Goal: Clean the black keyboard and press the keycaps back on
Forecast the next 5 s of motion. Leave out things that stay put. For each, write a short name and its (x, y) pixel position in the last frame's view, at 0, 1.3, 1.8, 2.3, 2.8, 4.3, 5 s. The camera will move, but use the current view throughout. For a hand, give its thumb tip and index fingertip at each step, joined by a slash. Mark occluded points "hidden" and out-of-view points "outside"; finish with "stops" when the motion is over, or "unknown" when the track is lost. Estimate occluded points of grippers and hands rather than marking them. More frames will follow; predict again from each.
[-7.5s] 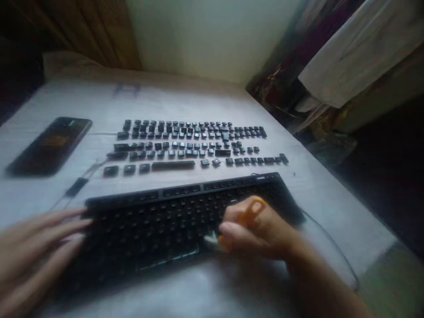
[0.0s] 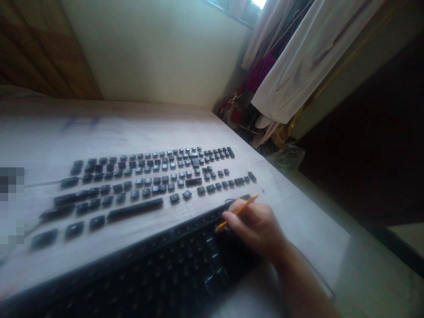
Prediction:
small orange cleaning brush: (236, 213) (205, 242) (203, 249) (160, 267) (122, 312) outside outside
right hand: (226, 213)/(231, 224) (192, 242)/(195, 254) (183, 249)/(184, 267) (145, 269)/(144, 288) outside outside outside

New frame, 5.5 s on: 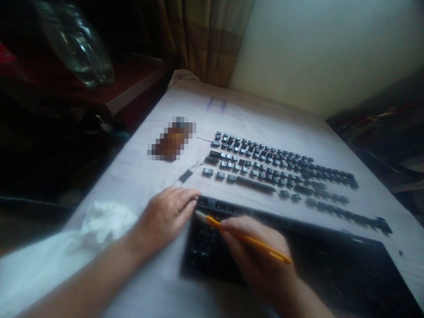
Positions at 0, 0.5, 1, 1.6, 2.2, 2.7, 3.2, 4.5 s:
small orange cleaning brush: (241, 236) (236, 259) (251, 251) (255, 277) (262, 277) (268, 269) (276, 271) (270, 281)
right hand: (230, 234)/(223, 234) (222, 256)/(217, 269) (236, 246)/(233, 252) (233, 266)/(239, 281) (246, 274)/(246, 291) (255, 267)/(252, 281) (259, 262)/(256, 277) (253, 272)/(254, 288)

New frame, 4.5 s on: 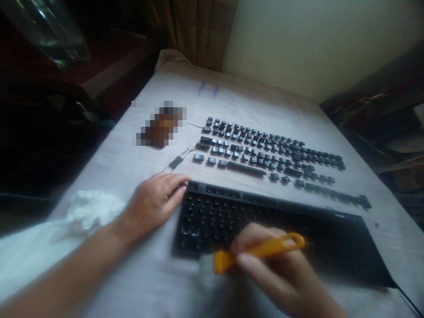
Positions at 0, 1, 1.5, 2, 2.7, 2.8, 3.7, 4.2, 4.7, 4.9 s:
small orange cleaning brush: (252, 254) (277, 248) (271, 264) (291, 250) (296, 265) (290, 256) (282, 236) (288, 247) (296, 240) (304, 249)
right hand: (236, 247)/(237, 261) (259, 240)/(258, 257) (259, 245)/(261, 264) (279, 248)/(268, 250) (281, 259)/(268, 268) (284, 255)/(268, 260) (272, 234)/(267, 243) (281, 242)/(276, 259) (287, 237)/(281, 250) (291, 238)/(291, 261)

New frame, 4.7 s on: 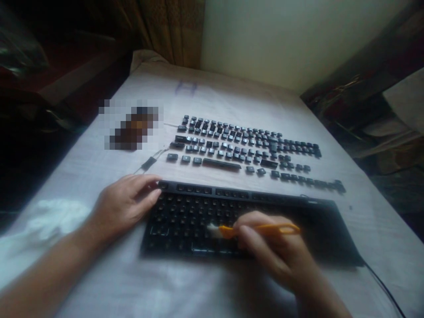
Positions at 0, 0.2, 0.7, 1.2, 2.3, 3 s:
small orange cleaning brush: (253, 231) (260, 239) (286, 222) (266, 223) (263, 227) (267, 225)
right hand: (246, 228)/(240, 242) (249, 230)/(248, 251) (276, 206)/(271, 231) (254, 217)/(249, 233) (255, 214)/(265, 243) (260, 214)/(269, 242)

